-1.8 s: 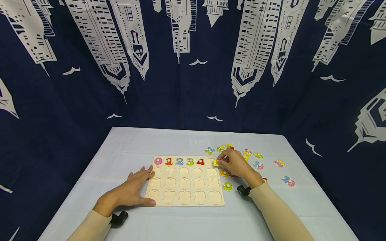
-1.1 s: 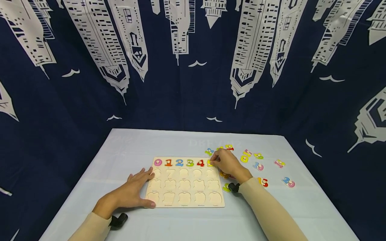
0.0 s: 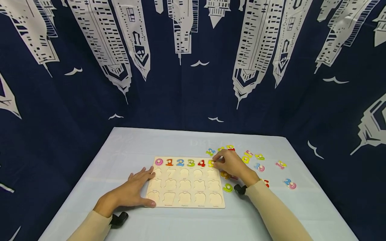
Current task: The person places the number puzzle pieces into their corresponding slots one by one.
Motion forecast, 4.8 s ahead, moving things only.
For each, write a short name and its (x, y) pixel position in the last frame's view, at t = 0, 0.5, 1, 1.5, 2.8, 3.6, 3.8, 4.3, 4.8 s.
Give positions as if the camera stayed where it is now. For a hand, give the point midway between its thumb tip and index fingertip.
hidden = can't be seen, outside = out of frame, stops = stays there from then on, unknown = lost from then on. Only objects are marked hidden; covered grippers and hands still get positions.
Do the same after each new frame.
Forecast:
orange number 6 piece: (224, 175) (224, 175) (224, 175) (221, 172) (160, 172) (157, 173) stops
right hand: (217, 163) (227, 170) (229, 176) (227, 172) (166, 170) (163, 171) (162, 172) (163, 178) (163, 178)

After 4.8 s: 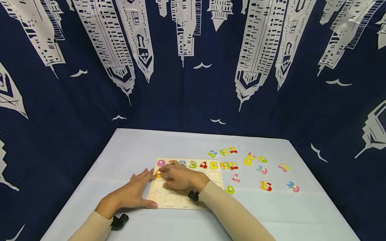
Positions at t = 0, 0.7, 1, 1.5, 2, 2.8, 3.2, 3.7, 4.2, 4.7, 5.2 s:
pink number 7 piece: (236, 178) (235, 178) (235, 178) (234, 178) (234, 178) (229, 175) (215, 173) (187, 173) (173, 174) stops
right hand: (165, 179) (215, 172) (234, 175) (237, 178) (237, 179) (234, 175) (219, 173) (192, 172) (177, 172) stops

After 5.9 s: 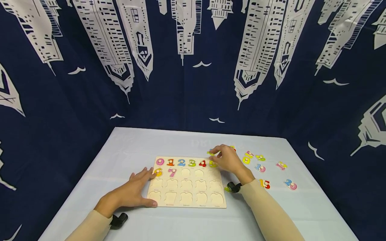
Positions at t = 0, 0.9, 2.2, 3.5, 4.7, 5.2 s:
yellow number 8 piece: (247, 160) (246, 159) (240, 160) (191, 171) (184, 173) (185, 173)
right hand: (214, 156) (246, 158) (243, 159) (195, 169) (188, 172) (191, 171)

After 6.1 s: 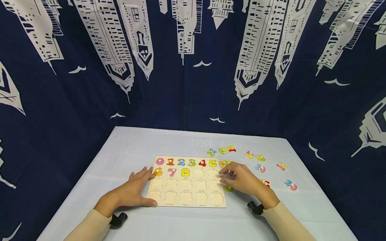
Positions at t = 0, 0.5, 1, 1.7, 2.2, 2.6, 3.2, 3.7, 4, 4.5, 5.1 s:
green number 9 piece: (229, 188) (229, 188) (228, 188) (215, 181) (202, 175) (198, 173) stops
right hand: (225, 178) (234, 189) (233, 189) (221, 181) (207, 175) (204, 173) (203, 173) (215, 170) (232, 165) (258, 161) (264, 167)

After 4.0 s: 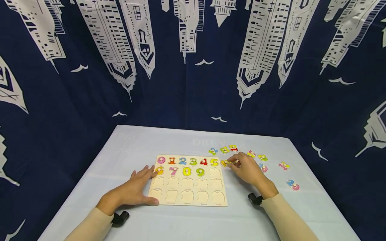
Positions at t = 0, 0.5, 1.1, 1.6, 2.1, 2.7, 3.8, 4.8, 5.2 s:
blue and pink number 10 piece: (263, 167) (263, 167) (262, 167) (257, 165) (234, 166) (216, 172) stops
right hand: (233, 164) (260, 161) (266, 167) (258, 165) (235, 167) (220, 172) (219, 172) (242, 168) (243, 166)

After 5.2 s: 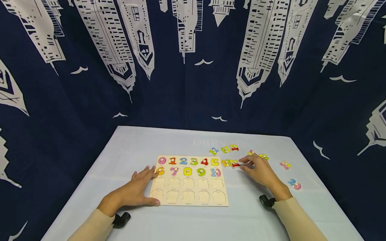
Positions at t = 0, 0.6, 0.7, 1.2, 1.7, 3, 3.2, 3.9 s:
yellow and red number 11 piece: (235, 164) (234, 164) (234, 164) (224, 165) (182, 178) (159, 183) stops
left hand: (163, 188) (163, 188) (163, 188) (163, 187) (162, 188) (160, 193) stops
right hand: (244, 165) (237, 164) (237, 163) (227, 164) (185, 176) (164, 183) (168, 180) (211, 148)

